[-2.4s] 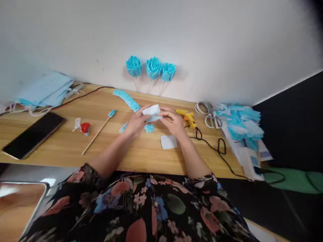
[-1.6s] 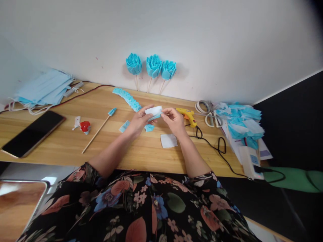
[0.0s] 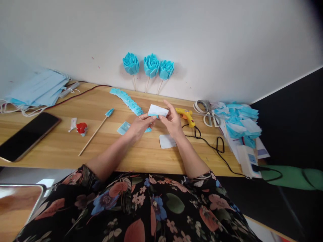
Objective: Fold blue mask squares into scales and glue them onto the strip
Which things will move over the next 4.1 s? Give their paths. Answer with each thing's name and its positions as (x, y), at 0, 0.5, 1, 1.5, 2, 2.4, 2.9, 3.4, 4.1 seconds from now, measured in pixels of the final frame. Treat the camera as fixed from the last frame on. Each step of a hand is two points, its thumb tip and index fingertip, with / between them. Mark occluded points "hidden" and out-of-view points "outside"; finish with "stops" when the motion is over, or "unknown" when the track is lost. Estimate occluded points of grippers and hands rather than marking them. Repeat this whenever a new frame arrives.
blue and white mask square: (158, 111) (154, 112) stops
left hand: (159, 117)/(156, 119) (154, 114)/(152, 118) (153, 114)/(151, 119) (150, 109)/(148, 114) (151, 111)/(150, 117) (152, 115)/(151, 118) (154, 116)/(156, 114) (154, 116)/(156, 109) (152, 117)/(152, 105)
right hand: (158, 115)/(161, 100) (164, 111)/(164, 99) (155, 118)/(156, 104) (162, 116)/(161, 102) (157, 119)/(153, 121) (155, 119)/(153, 120) (157, 117)/(157, 117) (158, 116)/(158, 116) (155, 117)/(156, 107)

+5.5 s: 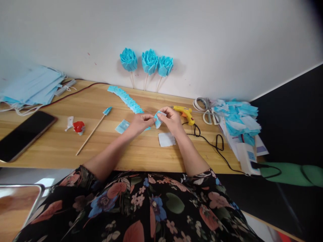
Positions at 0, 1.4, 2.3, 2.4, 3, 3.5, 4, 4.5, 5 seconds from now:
left hand: (155, 119)/(152, 125) (157, 119)/(153, 125) (153, 115)/(151, 122) (153, 114)/(151, 122) (154, 113)/(152, 119) stops
right hand: (157, 114)/(157, 114) (156, 117)/(154, 106) (159, 116)/(156, 116) (160, 116)/(156, 116) (159, 116)/(155, 117) (157, 112)/(157, 118) (153, 116)/(154, 118) (155, 116)/(154, 118) (156, 115)/(158, 119)

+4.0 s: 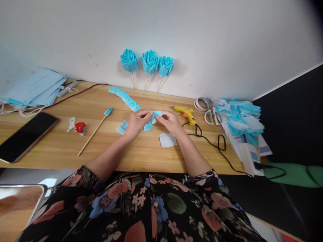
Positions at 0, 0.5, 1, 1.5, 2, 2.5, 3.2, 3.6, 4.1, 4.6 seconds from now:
right hand: (154, 117)/(155, 118) (156, 116)/(155, 118) (157, 115)/(159, 119) (163, 109)/(163, 111) (158, 113)/(159, 116) (163, 108)/(162, 106) (161, 108)/(162, 116) (155, 114)/(154, 104) (157, 114)/(157, 107) (158, 113)/(156, 106)

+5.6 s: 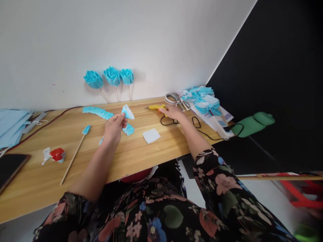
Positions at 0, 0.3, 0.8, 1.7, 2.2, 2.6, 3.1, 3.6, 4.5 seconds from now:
blue and white mask square: (128, 112) (127, 111) (125, 109) (120, 112) (121, 113) (122, 114) (121, 114) (122, 115) (117, 112)
yellow hot glue gun: (158, 108) (158, 102) (159, 97) (141, 103) (139, 107) stops
left hand: (125, 112)/(125, 118) (125, 111)/(124, 117) (124, 108)/(122, 114) (119, 112)/(117, 120) (120, 113)/(118, 120) (120, 114)/(118, 121) (120, 113)/(118, 121) (121, 114)/(117, 121) (116, 110)/(113, 119)
right hand: (159, 109)/(164, 114) (159, 106)/(163, 108) (156, 103)/(155, 106) (143, 107)/(143, 116) (141, 111)/(144, 119) (141, 112)/(146, 119) stops

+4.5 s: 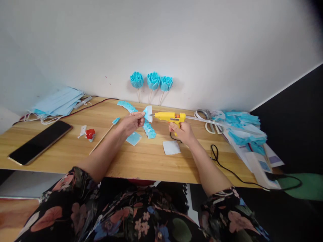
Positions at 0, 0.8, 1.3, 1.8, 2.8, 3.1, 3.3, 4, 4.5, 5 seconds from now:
right hand: (169, 123)/(171, 131) (168, 125)/(172, 130) (166, 128)/(163, 131) (171, 122)/(166, 129) (168, 125)/(173, 130) (167, 125)/(172, 131) (166, 127)/(173, 132) (169, 122)/(166, 130) (168, 123)/(172, 132) (167, 125)/(173, 131)

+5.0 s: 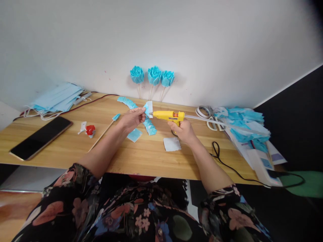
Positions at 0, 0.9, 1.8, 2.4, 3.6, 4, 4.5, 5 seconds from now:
blue and white mask square: (149, 110) (145, 106) (186, 125) (192, 130) (193, 116) (173, 88) (140, 95) (139, 98)
yellow hot glue gun: (170, 117) (192, 107) (182, 115) (186, 116) (183, 116) stops
left hand: (147, 107)/(144, 114) (144, 104)/(141, 110) (184, 123)/(181, 126) (189, 130)/(187, 134) (191, 115)/(188, 120) (170, 86)/(168, 97) (138, 95)/(137, 103) (137, 96)/(137, 105)
right hand: (168, 122)/(174, 128) (192, 104)/(187, 111) (197, 124)/(197, 120) (199, 128)/(199, 128) (208, 132)/(204, 131) (201, 142)/(201, 143) (189, 129)/(182, 123) (181, 132)/(173, 126)

